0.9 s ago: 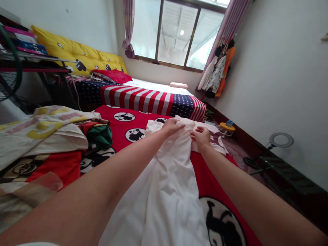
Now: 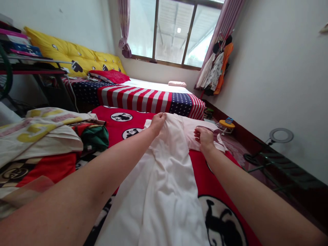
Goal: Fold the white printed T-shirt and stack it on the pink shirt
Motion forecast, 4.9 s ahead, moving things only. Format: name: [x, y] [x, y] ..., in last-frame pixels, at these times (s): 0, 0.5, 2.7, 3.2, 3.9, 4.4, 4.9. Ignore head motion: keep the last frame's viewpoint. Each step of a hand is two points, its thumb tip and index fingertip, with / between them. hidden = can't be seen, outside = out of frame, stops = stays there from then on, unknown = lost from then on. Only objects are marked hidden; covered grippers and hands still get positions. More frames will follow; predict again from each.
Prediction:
white printed T-shirt: [164, 176] [164, 177] outside outside outside [157, 223] outside
left hand: [169, 113]/[169, 118] [174, 126]/[176, 121] unknown

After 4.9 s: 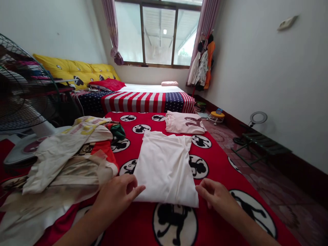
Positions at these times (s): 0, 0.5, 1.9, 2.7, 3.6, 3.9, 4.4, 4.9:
left hand: [143, 184]/[134, 191] [131, 189]/[130, 194] [166, 132]/[165, 132] [156, 136]/[159, 132] [143, 147]/[142, 147] [143, 147]/[142, 148] [140, 146]/[140, 147] [140, 145]/[140, 147]
right hand: [195, 185]/[201, 194] [198, 193]/[203, 201] [185, 141]/[188, 146] [194, 139]/[195, 140] [164, 140]/[163, 139] [151, 136]/[153, 135] [153, 133]/[154, 133] [141, 142]/[143, 139]

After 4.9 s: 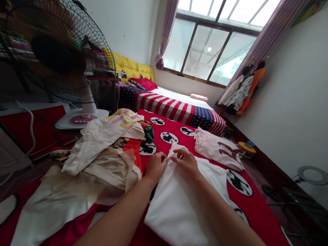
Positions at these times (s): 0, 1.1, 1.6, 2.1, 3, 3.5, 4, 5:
white printed T-shirt: [184, 198] [187, 196] [184, 198] [188, 199] [191, 205] [198, 205] [198, 211] [205, 209]
left hand: [167, 158]/[166, 160] [168, 159]/[168, 161] [168, 158]/[168, 160] [167, 158]/[167, 159] [164, 175]/[158, 181] [161, 208]/[146, 213] [152, 215]/[144, 217] [198, 173]/[195, 159]
right hand: [171, 156]/[173, 152] [180, 149]/[179, 147] [176, 144]/[175, 144] [197, 159]/[194, 156] [222, 172]/[223, 176] outside outside [205, 173]/[210, 165]

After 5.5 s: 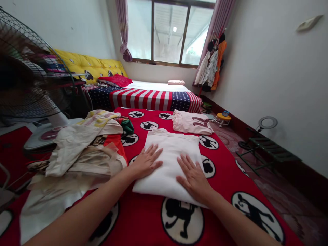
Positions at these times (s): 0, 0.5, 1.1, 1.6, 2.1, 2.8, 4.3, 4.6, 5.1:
white printed T-shirt: [170, 164] [170, 164] [171, 150] [185, 161] [196, 169] [190, 169] [192, 174] stops
left hand: [163, 159]/[164, 146] [166, 188]/[168, 174] [135, 153]/[140, 150] [131, 153]/[139, 150] [128, 151]/[136, 150] [188, 196]/[191, 194] [198, 183]/[192, 160] stops
right hand: [176, 172]/[176, 155] [176, 202]/[172, 177] [179, 142]/[178, 148] unknown

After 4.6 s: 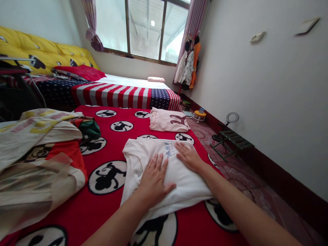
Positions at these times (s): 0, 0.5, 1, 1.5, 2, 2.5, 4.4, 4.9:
white printed T-shirt: [167, 176] [166, 175] [170, 174] [167, 176] [162, 178] [162, 176] [173, 125] [181, 142]
left hand: [174, 185]/[168, 160] [174, 185]/[168, 161] [162, 141]/[162, 139] [158, 139]/[157, 139] [136, 141]/[137, 141] [154, 187]/[155, 164] [129, 143]/[153, 145] [144, 147]/[147, 138]
right hand: [179, 151]/[177, 143] [187, 143]/[183, 141] unknown

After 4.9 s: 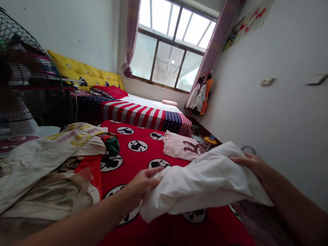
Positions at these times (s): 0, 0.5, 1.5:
white printed T-shirt: [204, 181] [192, 136] [184, 146]
left hand: [165, 178]/[164, 166] [176, 133]/[173, 127] [163, 149]/[163, 146]

